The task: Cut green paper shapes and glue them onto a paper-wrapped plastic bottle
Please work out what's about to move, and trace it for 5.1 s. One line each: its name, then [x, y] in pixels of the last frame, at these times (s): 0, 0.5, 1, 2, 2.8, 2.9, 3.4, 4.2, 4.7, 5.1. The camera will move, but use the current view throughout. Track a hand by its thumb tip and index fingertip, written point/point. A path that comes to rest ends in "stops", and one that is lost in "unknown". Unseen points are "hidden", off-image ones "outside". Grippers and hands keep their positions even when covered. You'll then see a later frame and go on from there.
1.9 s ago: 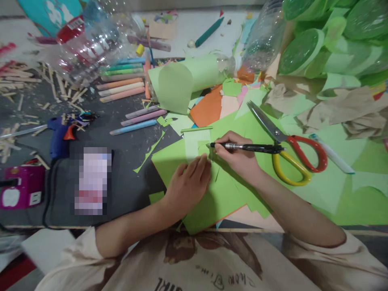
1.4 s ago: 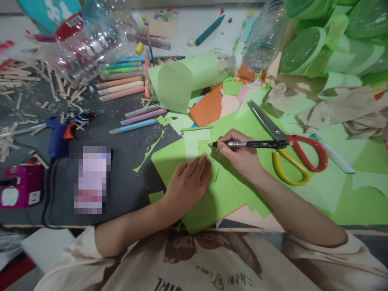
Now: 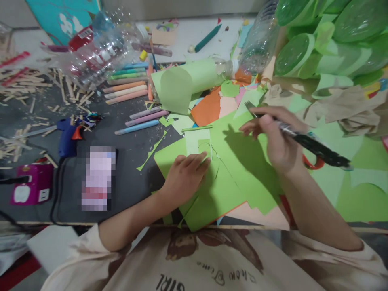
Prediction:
black craft pen: [297, 136] [271, 150] [253, 158] [215, 147] [209, 148] [213, 148] [245, 159] [221, 143] [218, 144] [220, 142]
small rounded green paper cutout: [204, 148] [205, 148] [205, 148] hidden hidden hidden [195, 148] stops
left hand: [201, 168]/[208, 162] [195, 160]/[205, 162] [198, 164]/[207, 160] [197, 168]/[202, 168] [195, 163]/[199, 163] [195, 163]/[199, 163] [199, 165]/[199, 164] [192, 161]/[201, 158] stops
right hand: [257, 119]/[247, 115] [250, 142]/[247, 138] [233, 151]/[228, 153] [199, 127]/[203, 141] [197, 140]/[199, 145] [201, 138]/[203, 145] [227, 158]/[230, 148] [210, 150]/[214, 138] [208, 149]/[213, 141] [210, 145]/[217, 137]

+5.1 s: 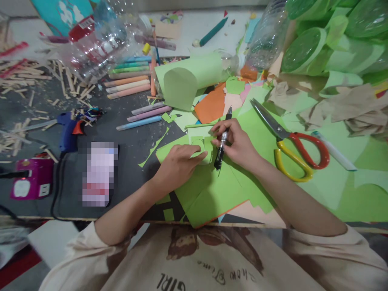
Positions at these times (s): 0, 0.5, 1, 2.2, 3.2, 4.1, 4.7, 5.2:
black craft pen: [224, 139] [238, 148] [222, 155] [220, 155] [220, 155] [256, 139] [242, 149] [243, 148]
left hand: [193, 158]/[204, 156] [194, 159]/[204, 155] [194, 158]/[204, 155] [195, 160]/[204, 155] [196, 158]/[204, 155] [196, 160]/[204, 155] [201, 162]/[205, 154] [202, 162]/[206, 154]
right hand: [213, 142]/[221, 135] [220, 141]/[222, 138] [212, 153]/[210, 152] [210, 155]/[206, 150] [209, 154]/[206, 150] [234, 129]/[219, 126] [210, 145]/[212, 148] [211, 145]/[214, 150]

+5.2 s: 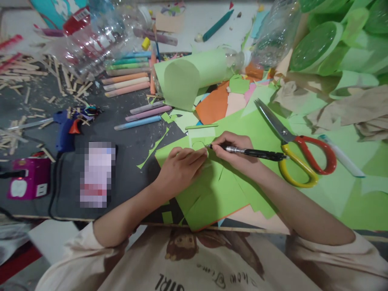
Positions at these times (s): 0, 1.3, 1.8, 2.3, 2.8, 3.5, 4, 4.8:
black craft pen: [246, 151] [244, 153] [252, 151] [250, 151] [253, 149] [256, 147] [261, 147] [265, 146]
right hand: [213, 147]/[215, 153] [214, 145]/[217, 151] [217, 143]/[223, 149] [217, 143]/[222, 149] [220, 142]/[225, 148] [223, 144]/[227, 150] [225, 145]/[229, 150] [230, 135]/[226, 139]

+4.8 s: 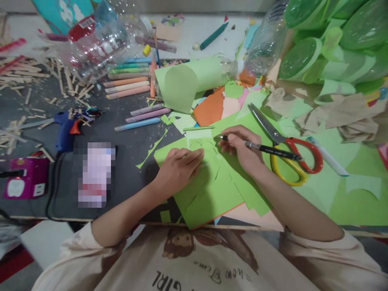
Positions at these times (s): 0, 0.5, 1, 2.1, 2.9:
black craft pen: [258, 147] [234, 153] [233, 152] [250, 149] [211, 168]
small rounded green paper cutout: [196, 145] [197, 145] [203, 146] [213, 147] [181, 134]
left hand: [198, 164]/[202, 156] [197, 163]/[202, 157] [197, 156]/[199, 157] [205, 146]/[198, 145] [189, 132]/[176, 141]
right hand: [225, 136]/[222, 140] [212, 142]/[208, 136] [212, 143]/[212, 136] [216, 144]/[222, 129] [216, 152]/[191, 148]

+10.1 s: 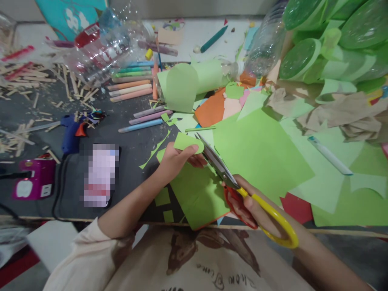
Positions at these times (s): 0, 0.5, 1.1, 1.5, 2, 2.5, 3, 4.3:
black craft pen: hidden [214, 165] [214, 165] [214, 165] [237, 145] [233, 132] stops
red and yellow scissors: [233, 184] [255, 175] [280, 147] stops
small rounded green paper cutout: [189, 144] [167, 126] [181, 141] [181, 138] [180, 134] [180, 129] stops
small rounded green paper cutout: hidden hidden hidden hidden [202, 170] [204, 164] [208, 151] [208, 151]
left hand: [203, 147]/[200, 161] [182, 131]/[180, 147] [186, 139]/[185, 131] [189, 144]/[190, 142] [189, 145]/[190, 147] [202, 156]/[198, 153] [214, 153]/[207, 164] [218, 155]/[208, 165]
right hand: [243, 199]/[222, 194] [253, 184]/[248, 177] [281, 161]/[281, 145] [228, 171]/[230, 163] [240, 151]/[245, 155] [206, 154]/[212, 159] [213, 146]/[217, 155] [214, 145]/[218, 154]

